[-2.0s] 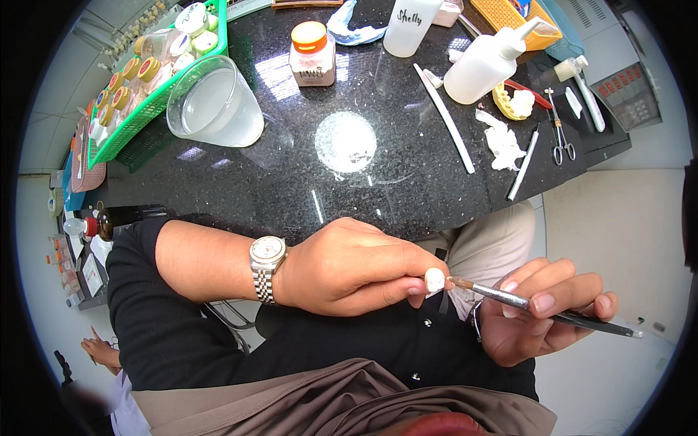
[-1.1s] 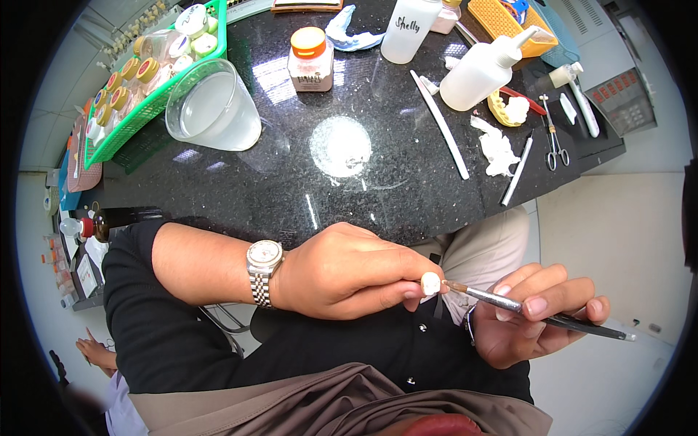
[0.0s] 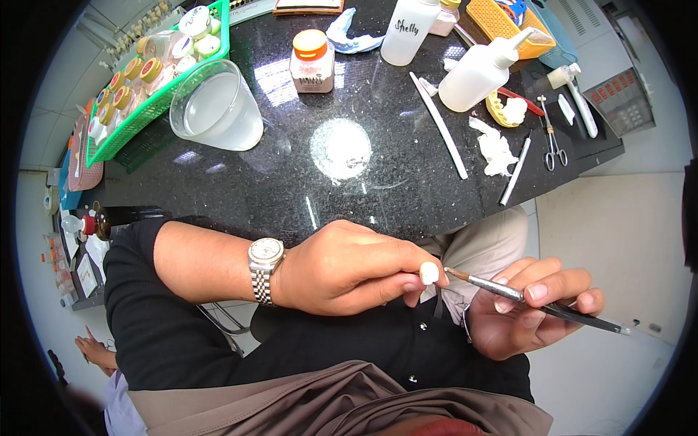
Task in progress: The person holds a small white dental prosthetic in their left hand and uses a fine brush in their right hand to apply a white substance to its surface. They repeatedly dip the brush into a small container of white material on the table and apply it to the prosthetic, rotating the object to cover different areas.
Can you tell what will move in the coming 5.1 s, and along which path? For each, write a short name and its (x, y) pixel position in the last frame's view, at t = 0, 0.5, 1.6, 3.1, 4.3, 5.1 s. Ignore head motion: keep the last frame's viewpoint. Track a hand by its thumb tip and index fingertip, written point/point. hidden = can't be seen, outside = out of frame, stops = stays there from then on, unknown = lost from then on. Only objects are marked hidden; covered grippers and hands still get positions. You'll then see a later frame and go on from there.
white dental crown clamped in forceps: (429, 272) (423, 258) (424, 256) (396, 245) (399, 247) (410, 264)
fine black-handled brush: (537, 302) (497, 318) (520, 301) (475, 335) (475, 341) (490, 234)
left hand: (415, 283)/(437, 278) (411, 276)/(438, 266) (410, 275)/(438, 264) (400, 271)/(401, 279) (400, 274)/(402, 280) (405, 280)/(411, 284)
right hand: (526, 324)/(586, 288) (478, 321)/(531, 330) (517, 317)/(551, 311) (454, 343)/(503, 360) (461, 349)/(505, 358) (512, 218)/(510, 210)

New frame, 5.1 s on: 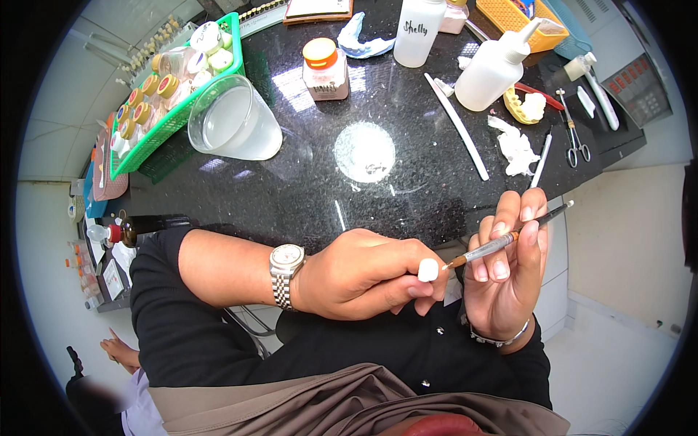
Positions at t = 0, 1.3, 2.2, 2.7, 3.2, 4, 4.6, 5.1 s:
white dental crown clamped in forceps: (428, 269) (430, 269) (429, 269) (435, 274) (451, 279) stops
fine black-handled brush: (509, 238) (527, 263) (527, 272) (540, 298) (549, 314) stops
left hand: (421, 285)/(428, 289) (424, 283)/(426, 293) (425, 286)/(434, 287) (425, 282)/(438, 284) (434, 282)/(447, 283) unknown
right hand: (531, 221)/(530, 212) (555, 263)/(553, 244) (555, 278)/(557, 260) (561, 315)/(574, 290) (546, 333)/(594, 301) (554, 345)/(587, 305) stops

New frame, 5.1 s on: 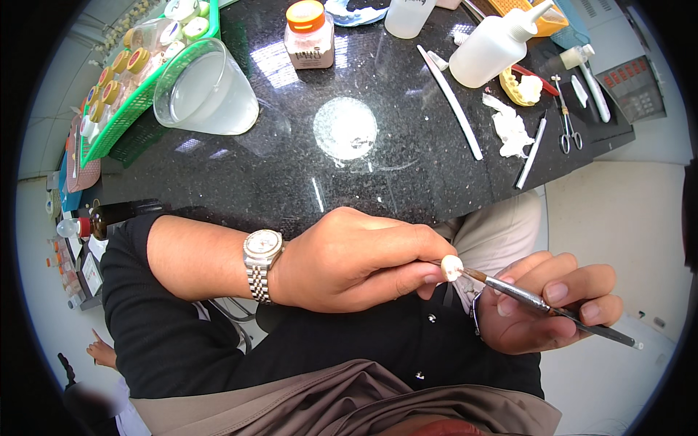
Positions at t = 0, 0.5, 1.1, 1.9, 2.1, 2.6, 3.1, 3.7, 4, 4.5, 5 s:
white dental crown clamped in forceps: (452, 267) (452, 267) (453, 268) (453, 267) (453, 267) (444, 264) (446, 266) (450, 269) (437, 279) (427, 296) (445, 250)
fine black-handled brush: (552, 308) (551, 319) (552, 319) (551, 321) (572, 318) (569, 294) (558, 307) (550, 176) (567, 192) (566, 178) (485, 156)
left hand: (431, 272)/(448, 271) (432, 272)/(447, 269) (434, 275)/(448, 273) (433, 274)/(448, 272) (432, 272)/(448, 271) (426, 282)/(447, 274) (429, 284)/(450, 276) (432, 288)/(448, 280) (424, 299)/(444, 290) (411, 322)/(429, 313) (424, 298)/(446, 285)
right hand: (562, 340)/(592, 299) (556, 350)/(590, 310) (555, 347)/(587, 315) (550, 349)/(586, 319) (582, 348)/(602, 310) (564, 307)/(634, 259) (527, 323)/(630, 285) (550, 177)/(562, 162) (573, 193)/(578, 178) (551, 166)/(563, 161) (429, 147)/(441, 135)

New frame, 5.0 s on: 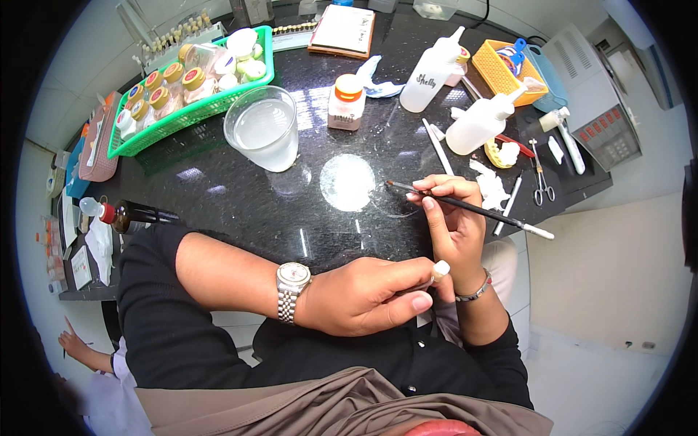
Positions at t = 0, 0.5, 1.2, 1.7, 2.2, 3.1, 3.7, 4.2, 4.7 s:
white dental crown clamped in forceps: (440, 269) (440, 275) (455, 287) (426, 278) (413, 278) (419, 275) (435, 303) (438, 310) (442, 314)
fine black-handled brush: (469, 207) (499, 201) (378, 53) (561, 218) (550, 229) (556, 236) (528, 276) (528, 281) (531, 288)
left hand: (426, 302)/(440, 298) (426, 305)/(436, 305) (432, 318)/(430, 316) (420, 305)/(421, 305) (415, 301)/(419, 302) (418, 293)/(432, 289) (424, 312)/(446, 299) (422, 316)/(449, 302) (421, 319)/(453, 303)
right hand: (427, 200)/(437, 191) (462, 201)/(472, 193) (319, 87)/(325, 71) (550, 212)/(556, 205) (528, 214)/(536, 209) (558, 241)/(562, 220) (538, 279)/(541, 252) (539, 283)/(541, 256) (541, 291)/(544, 266)

